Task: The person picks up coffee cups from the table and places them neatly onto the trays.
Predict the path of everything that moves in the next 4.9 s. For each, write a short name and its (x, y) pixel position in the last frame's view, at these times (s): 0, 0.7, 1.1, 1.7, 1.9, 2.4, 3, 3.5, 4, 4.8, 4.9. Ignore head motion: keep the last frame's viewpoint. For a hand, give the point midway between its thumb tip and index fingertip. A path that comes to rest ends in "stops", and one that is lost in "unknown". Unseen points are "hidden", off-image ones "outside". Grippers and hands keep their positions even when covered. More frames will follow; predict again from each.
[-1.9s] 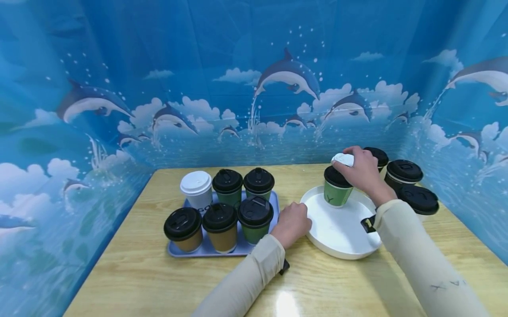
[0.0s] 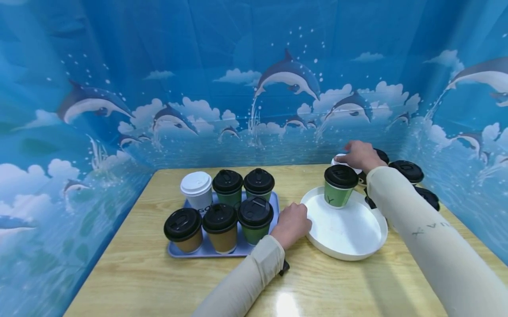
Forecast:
white paper cup with white lid: (340, 162) (340, 162) (340, 161) (342, 160) (345, 159) (342, 155) (343, 147) (342, 144) (341, 138) (338, 133) (336, 133)
right hand: (342, 154) (343, 158) (344, 161) (345, 161) (347, 156) (345, 147) (348, 138) (349, 133) (347, 129) (345, 125) (344, 124)

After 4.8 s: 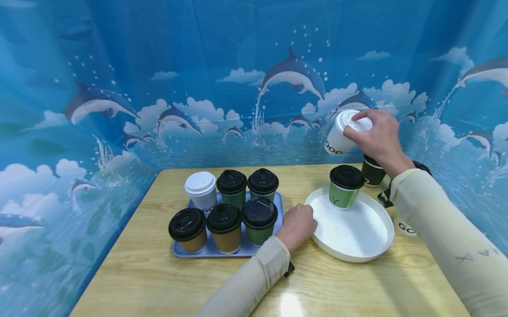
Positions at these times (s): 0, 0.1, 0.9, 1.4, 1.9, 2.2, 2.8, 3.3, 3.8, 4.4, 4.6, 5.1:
white paper cup with white lid: (343, 133) (341, 133) (327, 147) (325, 176) (320, 188) (319, 192) (319, 194) (319, 195) (320, 196) (319, 196) (321, 196) (316, 201)
right hand: (350, 124) (349, 124) (334, 138) (325, 164) (318, 176) (316, 181) (316, 184) (316, 184) (318, 183) (318, 184) (320, 183) (314, 189)

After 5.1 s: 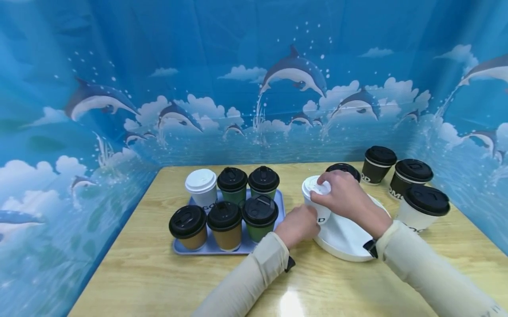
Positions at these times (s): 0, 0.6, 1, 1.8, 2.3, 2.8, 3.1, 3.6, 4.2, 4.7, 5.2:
white paper cup with black lid: (419, 210) (419, 210) (419, 210) (419, 210) (415, 213) (413, 212) (414, 212) (411, 212) (409, 199) (396, 194) (381, 198)
right hand: (315, 188) (318, 185) (319, 184) (391, 176) (418, 194) (419, 198) (421, 199) (419, 195) (422, 183) (407, 181) (393, 184)

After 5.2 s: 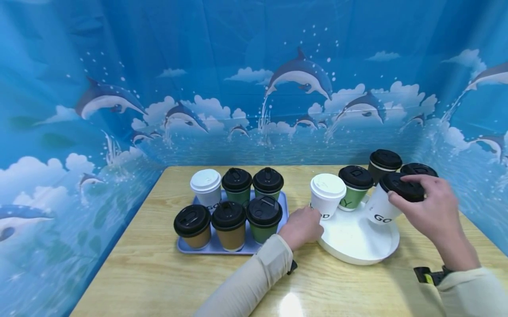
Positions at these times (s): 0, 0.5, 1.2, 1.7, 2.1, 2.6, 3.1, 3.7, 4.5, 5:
white paper cup with black lid: (387, 200) (384, 203) (381, 207) stops
right hand: (398, 187) (390, 190) (386, 194) (385, 195) (387, 195) (387, 196) (388, 196) (385, 196) (388, 202) (388, 202)

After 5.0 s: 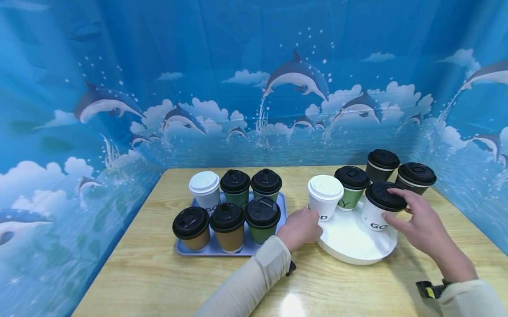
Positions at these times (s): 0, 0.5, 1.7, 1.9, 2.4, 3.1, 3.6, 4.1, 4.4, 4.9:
white paper cup with white lid: (325, 198) (324, 200) (327, 215) stops
white paper cup with black lid: (379, 208) (379, 205) (362, 192) stops
black lettered paper cup with black lid: (413, 180) (413, 180) (413, 180) (407, 183) (405, 184) (408, 193) (409, 189) (409, 191) (409, 192) (408, 195)
left hand: (315, 231) (318, 234) (342, 258) stops
right hand: (385, 201) (420, 183) (411, 179) (413, 178) (409, 180) (414, 180) (417, 181) (418, 182) stops

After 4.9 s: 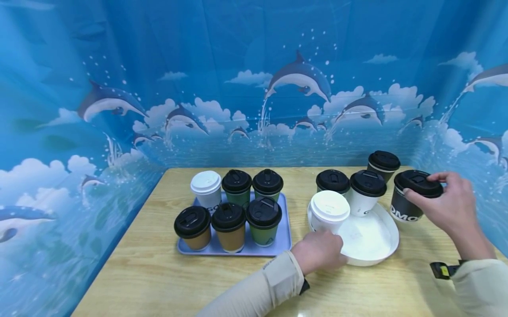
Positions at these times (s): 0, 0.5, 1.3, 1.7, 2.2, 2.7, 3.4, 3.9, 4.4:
black lettered paper cup with black lid: (410, 196) (407, 201) (399, 207) (396, 209) (392, 213) (388, 215) (382, 214) (386, 220) (386, 218)
right hand: (421, 187) (418, 190) (411, 193) (406, 196) (401, 200) (397, 205) (392, 210) (394, 213) (396, 211)

